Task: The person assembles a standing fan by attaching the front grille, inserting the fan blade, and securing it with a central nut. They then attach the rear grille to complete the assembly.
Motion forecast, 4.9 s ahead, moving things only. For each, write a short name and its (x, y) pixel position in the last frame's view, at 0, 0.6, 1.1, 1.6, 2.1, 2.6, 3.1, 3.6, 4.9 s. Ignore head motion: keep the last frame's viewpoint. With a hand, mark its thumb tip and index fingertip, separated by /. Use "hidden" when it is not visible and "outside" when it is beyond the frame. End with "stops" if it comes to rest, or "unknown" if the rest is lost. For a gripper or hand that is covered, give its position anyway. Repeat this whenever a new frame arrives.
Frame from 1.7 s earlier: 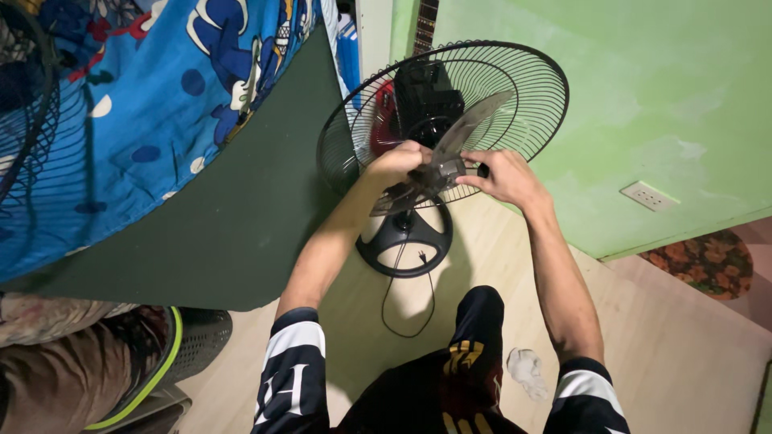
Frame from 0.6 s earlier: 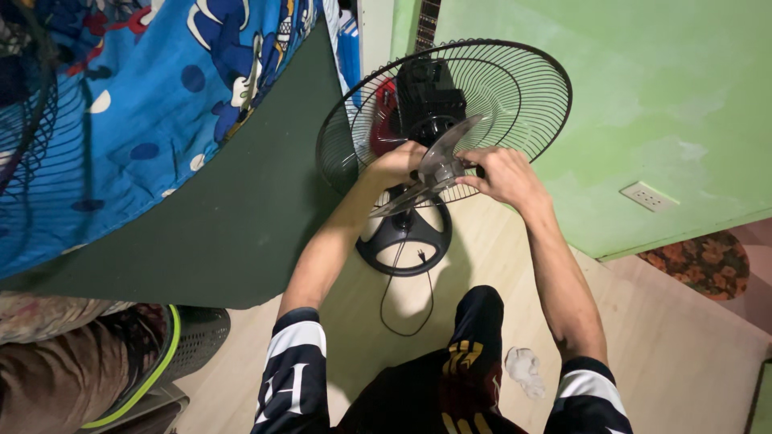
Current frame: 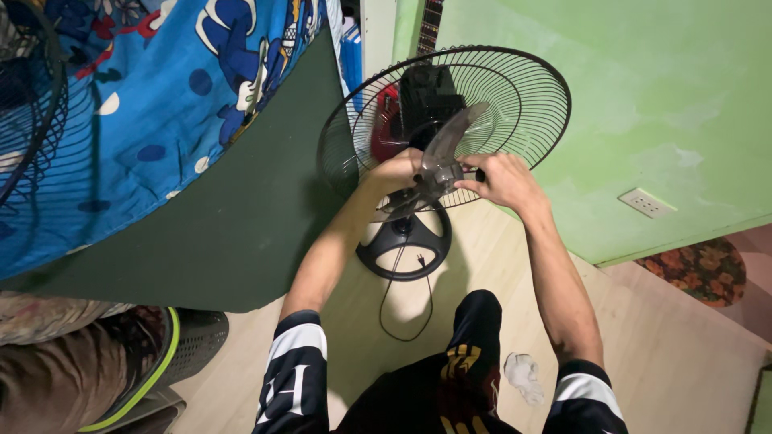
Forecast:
translucent gray fan blade: (439, 176) (438, 178) (437, 192) (443, 183) (441, 175) (438, 166) stops
black blade nut: (480, 176) (480, 178) (476, 188) (482, 184) (479, 178) (477, 174) (472, 167) (479, 159) (470, 156)
left hand: (430, 177)/(438, 168) (424, 190)/(448, 152) (423, 185)/(438, 174) (425, 173)/(431, 185) (428, 189)/(436, 173) (430, 187)/(437, 168) (431, 178)/(436, 155) (435, 179)/(426, 130) (424, 166)/(442, 153)
right hand: (456, 188)/(461, 161) (456, 189)/(462, 163) (453, 199)/(456, 171) (458, 195)/(462, 169) (453, 187)/(463, 160) (454, 180)/(463, 154) (451, 174)/(459, 149) (452, 175)/(469, 122) (451, 173)/(451, 143)

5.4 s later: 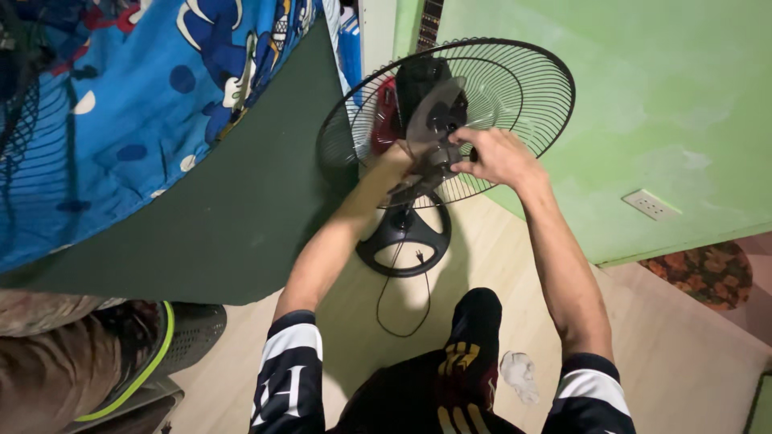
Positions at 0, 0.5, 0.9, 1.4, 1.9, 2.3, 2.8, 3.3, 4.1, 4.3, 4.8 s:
black blade nut: (473, 154) (474, 160) (475, 162) (473, 164) (469, 173) (475, 173) (481, 168) (480, 173) stops

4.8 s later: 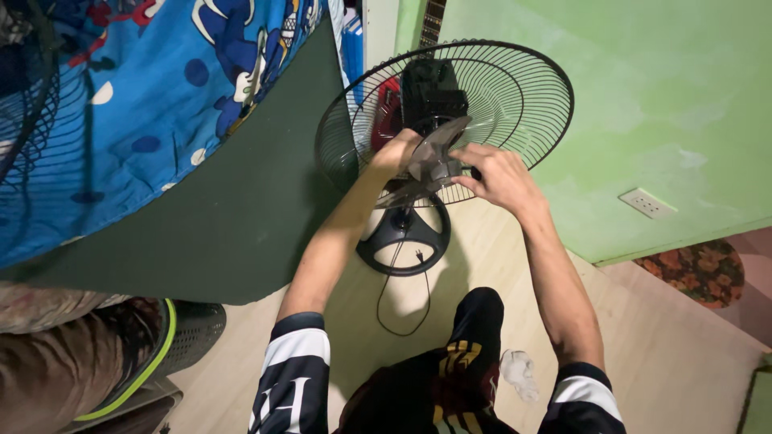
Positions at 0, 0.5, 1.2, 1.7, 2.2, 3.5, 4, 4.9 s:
translucent gray fan blade: (437, 170) (459, 220) (453, 185) (447, 197) (443, 196) (440, 179) stops
black blade nut: (475, 174) (485, 178) (499, 184) (490, 178) (485, 185) (515, 163) stops
left hand: (430, 156)/(429, 159) (422, 147)/(426, 138) (425, 158)/(435, 154) (439, 211)/(447, 193) (437, 215)/(437, 194) (433, 198)/(430, 175) stops
right hand: (453, 185)/(452, 155) (472, 230)/(466, 208) (472, 193)/(476, 167) (465, 198)/(463, 178) (463, 209)/(459, 177) (495, 168)/(496, 159) stops

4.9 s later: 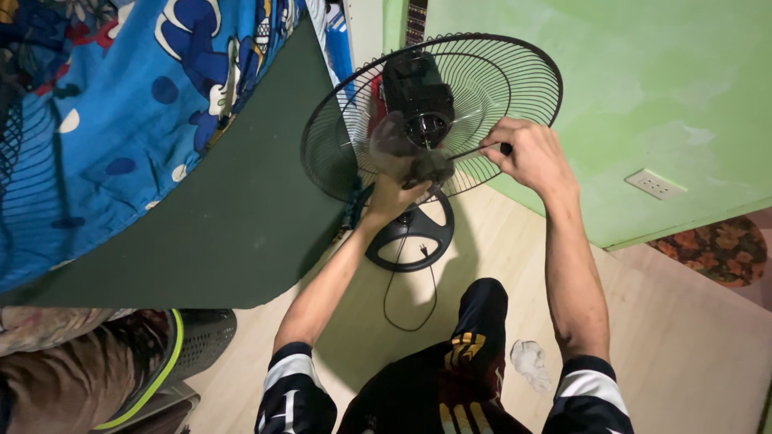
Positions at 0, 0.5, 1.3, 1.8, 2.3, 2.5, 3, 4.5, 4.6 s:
translucent gray fan blade: (432, 168) (437, 164) (431, 163) (431, 160) (429, 157) (431, 152) (429, 149) (436, 147) (436, 147)
black blade nut: (505, 149) (501, 152) (465, 164) (465, 161) (460, 158) (463, 155) (465, 151) (456, 191) (447, 188)
left hand: (427, 184)/(424, 163) (433, 178)/(435, 152) (411, 166)/(415, 157) (424, 149)/(428, 148) (438, 141)/(426, 89) (427, 146)/(430, 152) (390, 148)/(394, 155) (444, 207)/(444, 178) (451, 200)/(452, 174)
right hand: (486, 154)/(487, 144) (486, 156)/(484, 148) (450, 174)/(444, 150) (447, 174)/(447, 145) (445, 171)/(446, 142) (445, 165)/(446, 135) (446, 162)/(448, 131) (460, 173)/(461, 173) (450, 171)/(454, 168)

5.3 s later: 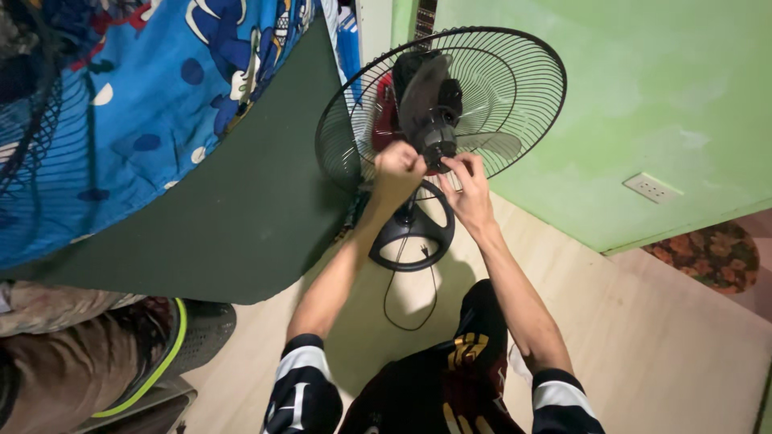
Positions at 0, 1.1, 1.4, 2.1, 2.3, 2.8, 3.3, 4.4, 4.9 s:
left hand: (423, 158)/(416, 154) (442, 169)/(435, 130) (444, 172)/(434, 131) (443, 169)/(434, 128) (443, 172)/(435, 132) (445, 171)/(438, 133) (442, 169)/(433, 135) stops
right hand: (440, 176)/(445, 160) (441, 175)/(458, 151) (441, 176)/(456, 155) (442, 175)/(440, 160) (442, 179)/(437, 162) (438, 177)/(445, 158) (438, 171)/(449, 157) (437, 171)/(452, 160) (442, 175)/(449, 154)

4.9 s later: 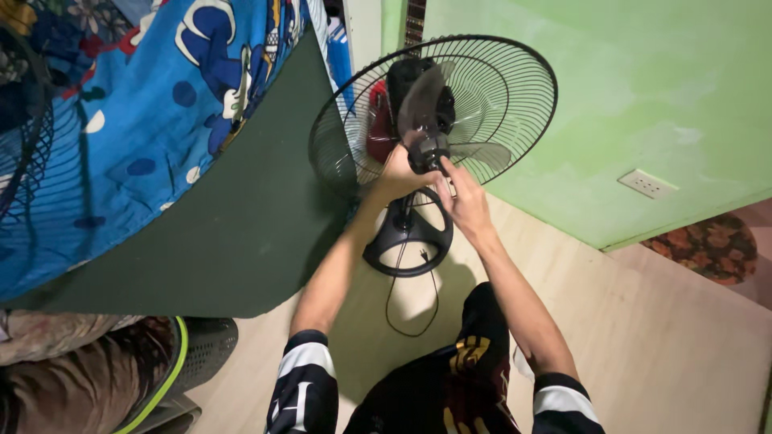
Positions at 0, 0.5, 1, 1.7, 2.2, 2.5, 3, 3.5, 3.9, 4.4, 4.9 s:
right hand: (437, 178)/(444, 157) (433, 179)/(440, 161) (435, 178)/(439, 163) (432, 182)/(438, 162) (431, 179)/(433, 163) (431, 177)/(433, 166) (433, 183)/(428, 166) (442, 172)/(444, 161) (426, 183)/(419, 165) (427, 194)/(419, 172) (425, 191)/(417, 170)

